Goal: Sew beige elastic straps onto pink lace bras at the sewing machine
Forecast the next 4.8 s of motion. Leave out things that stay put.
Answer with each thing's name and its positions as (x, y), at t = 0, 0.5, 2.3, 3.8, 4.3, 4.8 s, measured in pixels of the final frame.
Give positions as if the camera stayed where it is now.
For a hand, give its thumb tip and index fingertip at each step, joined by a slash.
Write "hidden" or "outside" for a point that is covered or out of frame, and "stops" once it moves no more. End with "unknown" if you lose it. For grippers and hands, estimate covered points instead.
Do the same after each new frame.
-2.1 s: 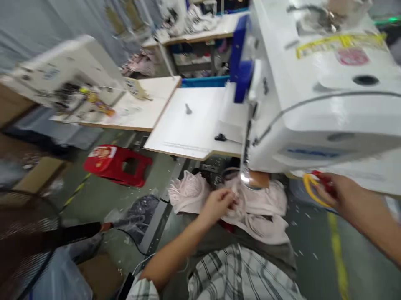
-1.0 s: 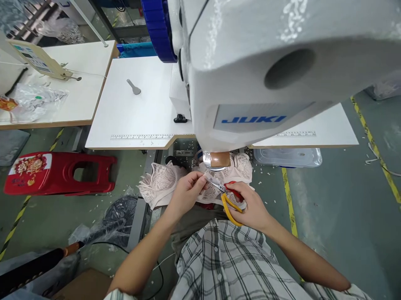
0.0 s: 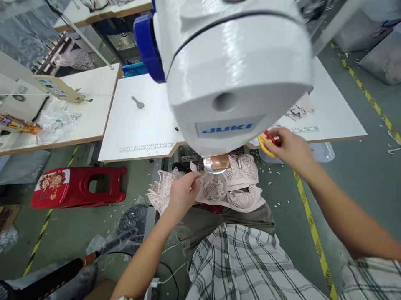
red and yellow handled scissors: (266, 142) (270, 118) stops
pink lace bra: (227, 195) (234, 192) (230, 170) (238, 171) (242, 186) (242, 198)
left hand: (197, 179)/(200, 175) (224, 190)/(221, 196) (213, 168)/(214, 168) (214, 167)/(217, 164) (220, 187)/(220, 175) (221, 194)/(224, 192)
right hand: (261, 144)/(262, 139) (230, 212)/(219, 191) (221, 138)/(219, 138) (231, 138)/(231, 143) (242, 172)/(238, 172) (234, 216)/(234, 227)

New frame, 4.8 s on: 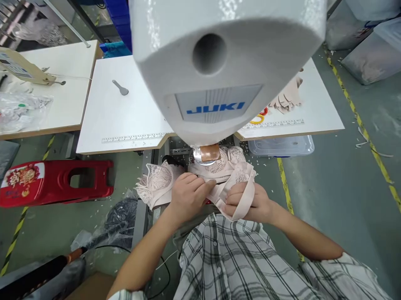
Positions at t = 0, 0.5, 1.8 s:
pink lace bra: (231, 188) (238, 211) (225, 197)
left hand: (210, 185)/(213, 183) (218, 228)/(208, 241) (221, 179)/(208, 191)
right hand: (222, 206)/(222, 216) (253, 184)/(241, 174) (248, 161)/(239, 164)

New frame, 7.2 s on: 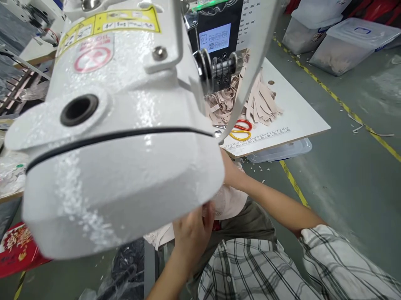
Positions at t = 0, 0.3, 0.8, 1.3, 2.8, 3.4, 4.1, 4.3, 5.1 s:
pink lace bra: (226, 202) (217, 204) (210, 204) (209, 198) (222, 226) (209, 235) (204, 217) (195, 219) (190, 222)
beige elastic strap: hidden hidden (216, 186) (216, 185) (116, 238) (191, 220) hidden hidden hidden
left hand: (207, 201)/(202, 185) (191, 197)/(185, 184) (200, 195)/(184, 187) (204, 194)/(182, 189) (91, 219)/(89, 227) (191, 224)/(189, 220) (196, 215)/(198, 215) unknown
right hand: (197, 158)/(196, 158) (209, 167)/(210, 163) (208, 191)/(214, 184) (210, 191)/(216, 183) (250, 209)/(249, 209) (199, 227)/(197, 229) (202, 206)/(207, 206) (199, 213)/(204, 211) (206, 233)/(205, 221)

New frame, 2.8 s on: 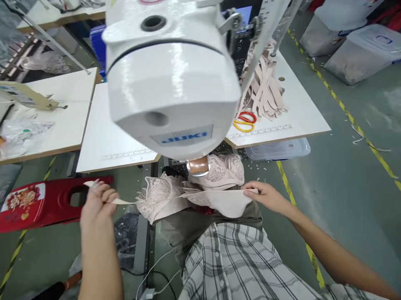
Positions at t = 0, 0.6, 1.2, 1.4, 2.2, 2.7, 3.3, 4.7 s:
pink lace bra: (216, 201) (204, 204) (201, 192) (192, 193) (188, 193) (189, 200) (191, 198) (192, 191)
beige elastic strap: (119, 201) (189, 190) hidden hidden hidden (215, 199) (202, 194) (208, 193)
left hand: (98, 181)/(97, 186) (190, 193)/(188, 190) (193, 190)/(195, 191) unknown
right hand: (243, 190)/(242, 191) (196, 196)/(194, 200) (200, 181)/(204, 184) (197, 187)/(201, 188) (201, 203)/(201, 194) (222, 181)/(222, 185) (201, 193)/(203, 197) (206, 194)/(207, 198)

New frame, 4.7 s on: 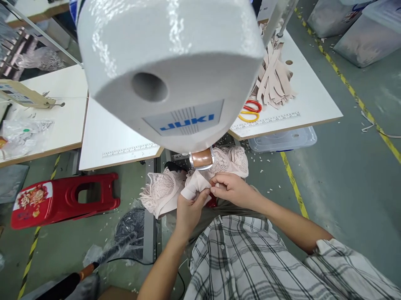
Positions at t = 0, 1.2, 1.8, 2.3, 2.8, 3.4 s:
pink lace bra: (197, 185) (203, 187) (203, 185) (202, 185) (203, 185) (195, 169)
beige elastic strap: (213, 187) (224, 183) (224, 187) (222, 183) (220, 181) (209, 154)
left hand: (209, 188)/(210, 185) (214, 191)/(217, 186) (216, 190)/(218, 185) (215, 186)/(210, 193) (211, 181)/(211, 182) (204, 191)/(199, 167)
right hand: (212, 188)/(213, 191) (218, 187)/(217, 183) (218, 193)/(217, 189) (216, 188)/(218, 192) (217, 181)/(217, 186) (209, 155)/(218, 158)

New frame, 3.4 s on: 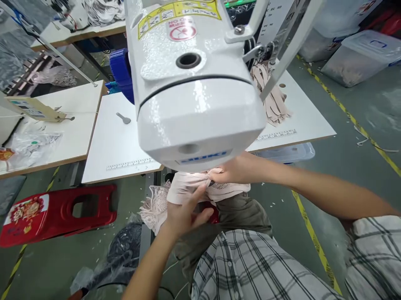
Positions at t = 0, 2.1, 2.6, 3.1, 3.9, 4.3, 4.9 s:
pink lace bra: (200, 187) (224, 188) (227, 186) (231, 184) (206, 185) (241, 200) (216, 201)
beige elastic strap: (214, 172) hidden hidden hidden hidden (235, 190) (214, 208)
left hand: (210, 209)/(205, 185) (209, 186)/(207, 169) (210, 188)/(207, 166) (210, 189)/(208, 167) (226, 199)/(201, 175) (228, 226)/(232, 206) (220, 197)/(219, 206)

